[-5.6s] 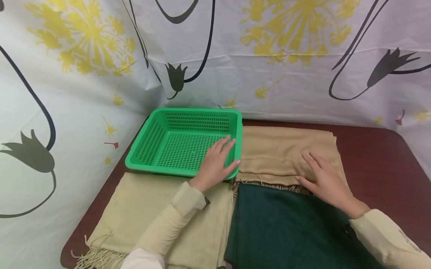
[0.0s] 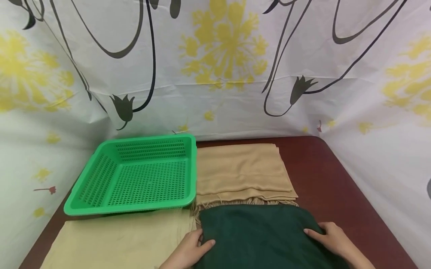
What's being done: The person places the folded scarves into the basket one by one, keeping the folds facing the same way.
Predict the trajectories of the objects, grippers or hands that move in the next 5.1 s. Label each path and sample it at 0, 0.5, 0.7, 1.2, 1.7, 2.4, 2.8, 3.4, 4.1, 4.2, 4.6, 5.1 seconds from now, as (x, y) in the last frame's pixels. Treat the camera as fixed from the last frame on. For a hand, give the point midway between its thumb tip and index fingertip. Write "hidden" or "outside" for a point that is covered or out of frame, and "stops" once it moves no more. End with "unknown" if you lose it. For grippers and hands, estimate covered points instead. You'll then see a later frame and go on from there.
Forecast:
left hand: (217, 241) (218, 236) (217, 233) (214, 234) (214, 234) (214, 233) (214, 229) (211, 230) (212, 230) (212, 230) (210, 228) (209, 226)
right hand: (311, 231) (314, 236) (313, 236) (317, 237) (314, 233) (315, 231) (316, 228) (319, 228) (319, 223) (319, 223) (320, 221) (321, 219)

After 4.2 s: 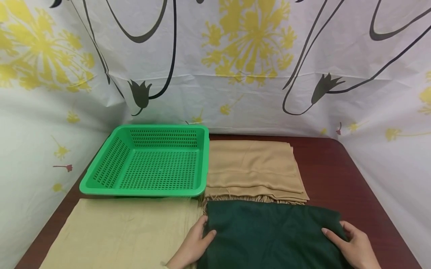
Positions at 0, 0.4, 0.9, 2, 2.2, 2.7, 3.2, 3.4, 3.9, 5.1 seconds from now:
dark green folded scarf: (274, 241) (274, 241) (273, 238) (271, 232) (268, 230) (257, 224) (244, 217) (238, 214) (226, 207) (204, 193)
left hand: (218, 224) (216, 221) (216, 220) (212, 216) (207, 215) (194, 209) (182, 202) (176, 197) (164, 188) (141, 174)
right hand: (329, 229) (330, 227) (331, 226) (330, 214) (328, 212) (317, 201) (306, 190) (299, 186) (287, 178) (267, 167)

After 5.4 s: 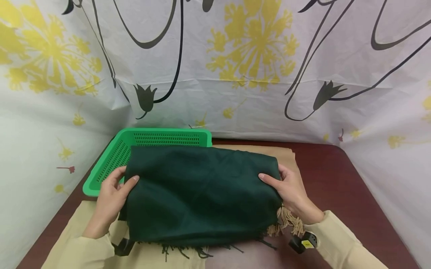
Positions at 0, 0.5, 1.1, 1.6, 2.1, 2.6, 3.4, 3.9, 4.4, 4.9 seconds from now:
dark green folded scarf: (201, 194) (193, 189) (187, 180) (179, 174) (175, 170) (169, 165) (162, 163) (159, 161) stops
left hand: (140, 173) (132, 167) (126, 158) (120, 150) (115, 144) (112, 138) (108, 133) (108, 129) stops
right hand: (264, 170) (257, 168) (251, 160) (243, 153) (239, 147) (233, 144) (223, 142) (218, 140) (214, 140) (210, 140)

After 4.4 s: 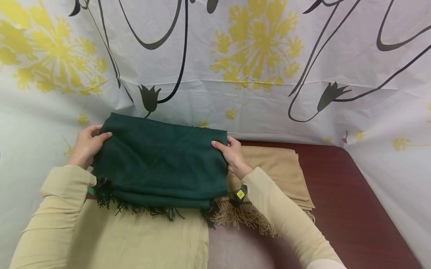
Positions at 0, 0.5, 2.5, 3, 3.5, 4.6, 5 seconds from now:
right hand: (217, 140) (213, 140) (203, 145) (204, 146) (204, 147) (202, 149) (201, 150)

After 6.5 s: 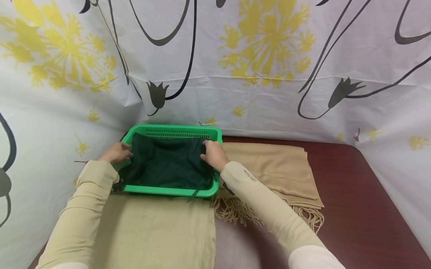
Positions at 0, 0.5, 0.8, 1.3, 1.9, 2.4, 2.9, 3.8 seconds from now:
left hand: (134, 150) (134, 149) (135, 149) (133, 148) (128, 153) (125, 158) (114, 162) (80, 183)
right hand: (205, 148) (206, 149) (206, 150) (205, 152) (213, 155) (218, 159) (225, 165) (227, 186)

